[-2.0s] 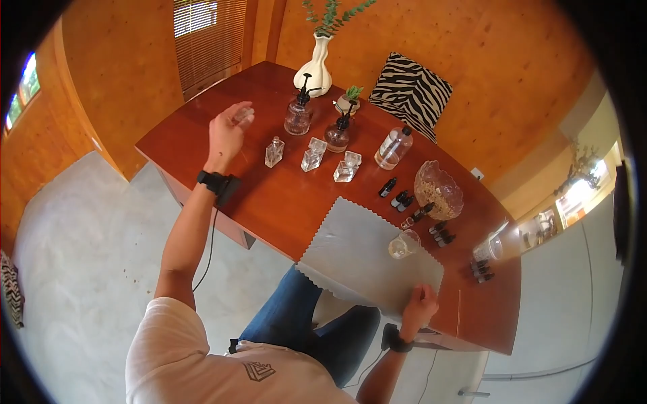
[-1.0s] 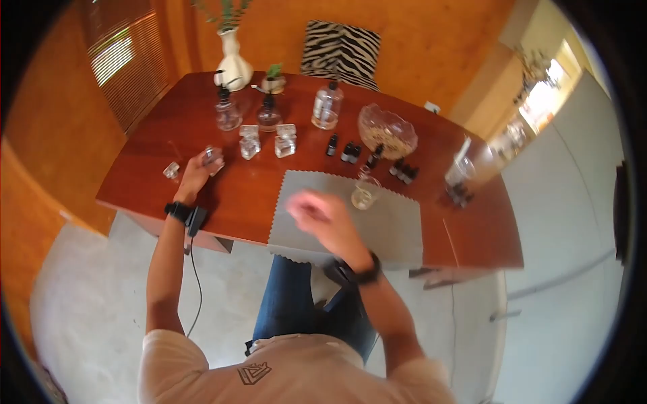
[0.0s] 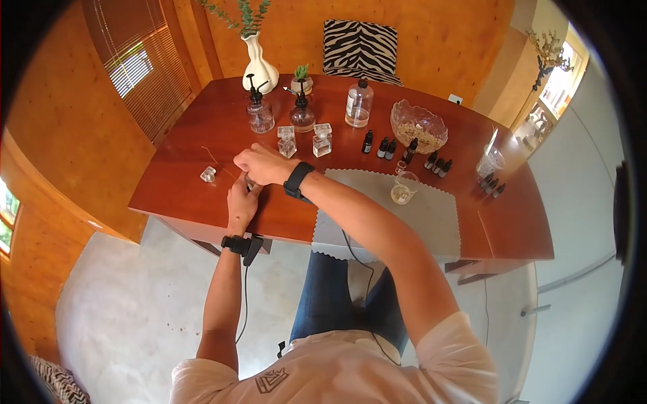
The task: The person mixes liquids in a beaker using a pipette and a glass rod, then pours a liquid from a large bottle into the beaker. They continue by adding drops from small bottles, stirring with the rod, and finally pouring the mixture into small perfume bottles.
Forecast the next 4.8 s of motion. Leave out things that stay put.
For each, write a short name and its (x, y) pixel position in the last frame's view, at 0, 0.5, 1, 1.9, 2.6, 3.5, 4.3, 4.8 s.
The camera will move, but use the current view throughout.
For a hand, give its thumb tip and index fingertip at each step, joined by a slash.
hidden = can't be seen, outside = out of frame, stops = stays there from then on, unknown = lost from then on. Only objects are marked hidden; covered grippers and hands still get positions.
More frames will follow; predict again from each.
spray pump with dip tube: hidden hidden (344, 130) (438, 203) (447, 208) stops
small glass beaker: (404, 189) (404, 189) (404, 189) (404, 189) (385, 185) (372, 178) stops
right hand: (249, 171)/(247, 166) (250, 165)/(251, 165) (345, 130)/(341, 124) (441, 207)/(444, 185) (381, 193)/(381, 166) (363, 191)/(366, 167) (496, 149)/(497, 150) (500, 142)/(501, 143)

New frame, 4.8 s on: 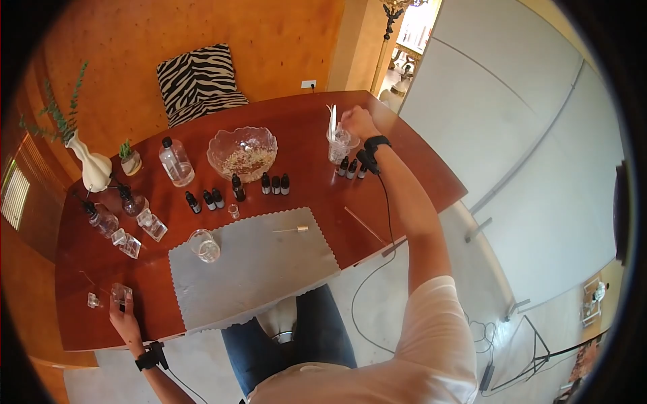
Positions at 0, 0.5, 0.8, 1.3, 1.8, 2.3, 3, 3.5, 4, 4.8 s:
square glass perfume bottle: (121, 297) (117, 297) (115, 303) stops
small glass beaker: (204, 246) (204, 246) (204, 246) (204, 246) (204, 246) (206, 245) (117, 268) stops
small clear plastic funnel: hidden hidden (113, 274) (109, 289) stops
left hand: (126, 294)/(118, 286) (126, 293)/(120, 284) (125, 299)/(118, 294) (121, 304)/(116, 298) (121, 303)/(116, 296) (124, 300)/(119, 294) (126, 298)/(123, 299) stops
right hand: (344, 117)/(347, 116) (283, 102)/(280, 109) (106, 278)/(108, 276) (106, 295)/(104, 293) (154, 218)/(141, 206) (199, 265)/(197, 225) (119, 290)/(108, 267) (117, 292)/(107, 273) (120, 292)/(110, 274) (121, 291)/(112, 274)

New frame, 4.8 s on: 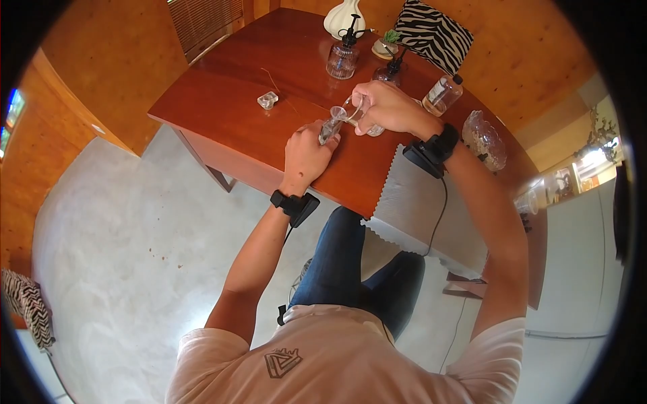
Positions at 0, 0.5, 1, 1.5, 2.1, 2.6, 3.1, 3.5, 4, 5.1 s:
small glass beaker: (357, 108) (357, 108) (356, 108) (362, 111) (460, 186) stops
left hand: (335, 138)/(327, 132) (337, 136)/(328, 126) (336, 137)/(329, 128) (337, 136)/(327, 127) (339, 137)/(330, 128) (340, 140)/(328, 101) (389, 187)/(395, 176) (414, 198)/(417, 191) (414, 186)/(415, 181) (417, 187)/(418, 182)
right hand: (362, 131)/(363, 109) (361, 130)/(362, 109) (360, 129)/(364, 110) (361, 129)/(357, 108) (457, 197)/(463, 177) (465, 201)/(477, 169) (501, 257)/(502, 254) (500, 253)/(500, 252) stops

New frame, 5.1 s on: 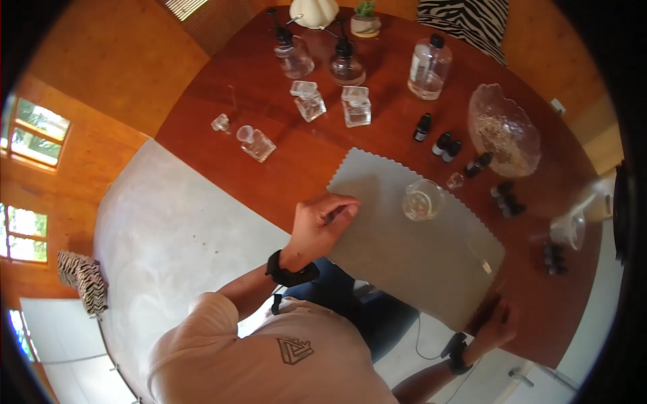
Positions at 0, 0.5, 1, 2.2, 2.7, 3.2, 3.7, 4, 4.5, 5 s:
small clear plastic funnel: (245, 133) (245, 133) (245, 133) (245, 133) (245, 133) (243, 133) (259, 106) (584, 214) (581, 228) hidden
left hand: (350, 209)/(355, 202) (335, 224)/(346, 212) (333, 218)/(341, 209) (338, 219)/(346, 211) (236, 186)/(220, 165) (250, 163)/(237, 137) (255, 155)/(251, 138) (257, 155)/(253, 135) (260, 156)/(255, 134) (265, 156)/(259, 136)
right hand: (503, 301)/(502, 300) (503, 305)/(502, 306) (495, 291)/(499, 296) (481, 269)/(489, 266) (446, 258)/(459, 237) (238, 142)/(238, 114) (245, 121)/(261, 111) (588, 235)/(583, 209) (591, 220)/(593, 224) (480, 267)/(494, 258)

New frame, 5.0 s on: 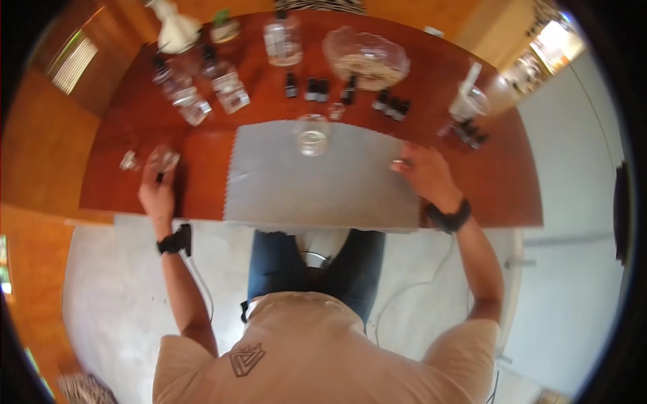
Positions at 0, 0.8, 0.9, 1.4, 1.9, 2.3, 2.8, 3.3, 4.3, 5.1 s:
spray pump with dip tube: (398, 164) (154, 125) (146, 129) (143, 136) (146, 153) (150, 153) hidden hidden (152, 153) (152, 153)
left hand: (171, 165)/(161, 151) (167, 167)/(157, 157) (167, 167)/(157, 157) (166, 169)/(156, 158) (168, 169)/(158, 159) (169, 169)/(161, 162) (169, 169)/(161, 164) (169, 170)/(161, 163) (170, 168)/(162, 164) (200, 183)/(188, 166)
right hand: (397, 166)/(405, 153) (154, 115)/(162, 115) (145, 119)/(153, 118) (141, 135)/(147, 132) (148, 154)/(149, 150) (147, 156)/(155, 150) (146, 156)/(158, 145) (145, 161)/(152, 147) (146, 183)/(154, 165) (361, 220)/(361, 212)

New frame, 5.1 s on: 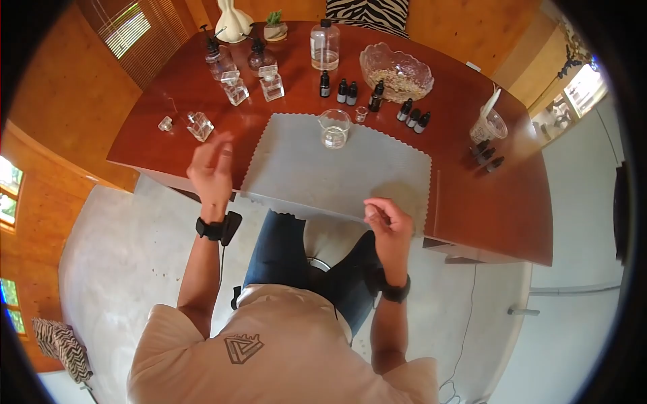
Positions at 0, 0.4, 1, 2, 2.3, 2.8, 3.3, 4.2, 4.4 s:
thin glass stirring rod: (437, 200) (437, 200) (437, 200) (437, 200) (437, 200) (437, 200) (437, 198) (509, 106) (512, 117)
left hand: (228, 148)/(221, 130) (312, 143)/(306, 101) (333, 146)/(343, 122) (321, 146)/(340, 109) (308, 130)/(321, 97) (308, 141)/(321, 106) (306, 135)/(317, 106) (300, 131)/(313, 107) (300, 132)/(312, 107)
right hand: (368, 210)/(369, 203) (369, 213)/(369, 207) (367, 209)/(367, 203) (356, 205)/(355, 201) (360, 210)/(360, 206) (467, 175)/(463, 174) (437, 191)/(445, 199) (530, 97)/(525, 100) (521, 109)/(520, 115)

